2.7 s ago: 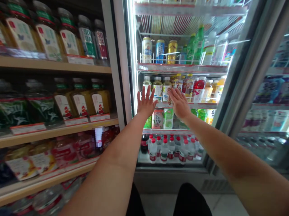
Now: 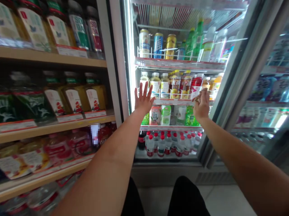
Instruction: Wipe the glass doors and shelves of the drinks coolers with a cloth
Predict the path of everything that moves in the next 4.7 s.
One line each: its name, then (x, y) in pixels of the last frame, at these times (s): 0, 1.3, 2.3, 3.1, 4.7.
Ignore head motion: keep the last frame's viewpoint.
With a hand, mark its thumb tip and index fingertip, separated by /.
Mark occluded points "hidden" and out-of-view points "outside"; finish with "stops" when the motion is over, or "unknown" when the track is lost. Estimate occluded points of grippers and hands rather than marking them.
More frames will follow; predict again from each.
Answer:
small brown-and-white patterned cloth: hidden (176, 89) (172, 90) (171, 101) hidden

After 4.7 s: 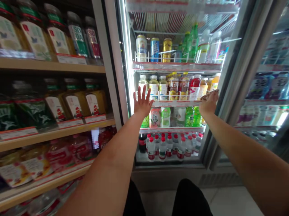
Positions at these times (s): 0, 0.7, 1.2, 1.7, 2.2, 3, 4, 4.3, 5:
small brown-and-white patterned cloth: hidden (171, 104) (159, 104) (172, 98) (176, 101) (199, 97) hidden hidden (195, 97)

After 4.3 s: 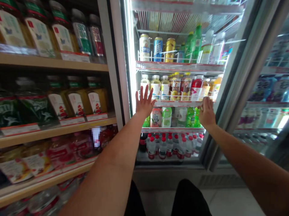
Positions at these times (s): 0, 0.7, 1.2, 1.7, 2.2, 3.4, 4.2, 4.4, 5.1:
small brown-and-white patterned cloth: hidden (197, 98) (185, 107) (172, 109) (179, 98) hidden (147, 94) (161, 97) (153, 99)

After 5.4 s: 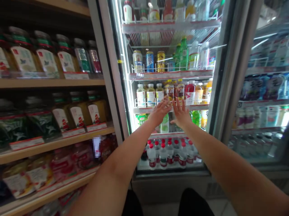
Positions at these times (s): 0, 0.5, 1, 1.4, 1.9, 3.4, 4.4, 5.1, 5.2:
small brown-and-white patterned cloth: (166, 103) (140, 106) (149, 102) (152, 107) (167, 120) (164, 105) (133, 118) (154, 109) (157, 103)
left hand: (162, 113)/(170, 107) (140, 114)/(148, 110) (148, 112)/(155, 107) (150, 115)/(158, 112) (164, 126)/(170, 125) (162, 113)/(168, 108) (134, 121)/(138, 122) (156, 114)/(160, 113) (158, 110)/(163, 105)
right hand: (172, 122)/(172, 101) (172, 122)/(172, 102) (172, 122)/(172, 102) (172, 122)/(172, 102) (177, 122)/(172, 102) (177, 123)/(173, 103) (181, 123)/(172, 105) stops

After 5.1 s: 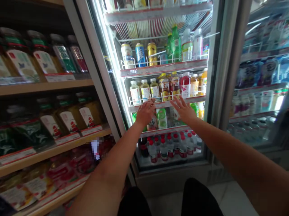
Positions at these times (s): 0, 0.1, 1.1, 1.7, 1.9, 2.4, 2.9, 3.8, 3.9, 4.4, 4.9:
small brown-and-white patterned cloth: (150, 106) (152, 99) (158, 109) (167, 107) (143, 103) (168, 122) (128, 115) (120, 113) (129, 114) (152, 108) (139, 109)
left hand: (153, 111)/(157, 109) (154, 106)/(159, 101) (161, 114)/(166, 110) (166, 113)/(174, 111) (147, 110)/(151, 104) (168, 125)/(169, 127) (138, 119)/(137, 115) (124, 119)/(129, 113) (132, 121)/(137, 116) (152, 116)/(158, 113) (139, 118)/(146, 113)
right hand: (180, 117)/(169, 101) (180, 116)/(171, 100) (186, 115)/(179, 99) (188, 113)/(180, 98) (186, 114)/(180, 99) (182, 116)/(179, 98) stops

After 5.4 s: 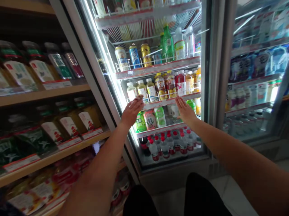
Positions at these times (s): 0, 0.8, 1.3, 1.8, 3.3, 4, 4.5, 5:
small brown-and-white patterned cloth: (138, 102) (167, 107) (141, 100) (167, 94) (151, 93) (137, 97) (154, 95) (155, 111)
left hand: (138, 110)/(144, 105) (166, 112)/(171, 112) (144, 107)/(149, 102) (166, 101)/(171, 101) (153, 103)/(158, 98) (138, 107)/(144, 98) (153, 105)/(157, 93) (138, 107)/(133, 90)
right hand: (179, 115)/(175, 98) (183, 114)/(181, 95) (182, 113)/(181, 96) (182, 114)/(181, 96) (182, 113)/(182, 96) (182, 113)/(183, 96) (157, 112)/(152, 98) (157, 116)/(152, 108)

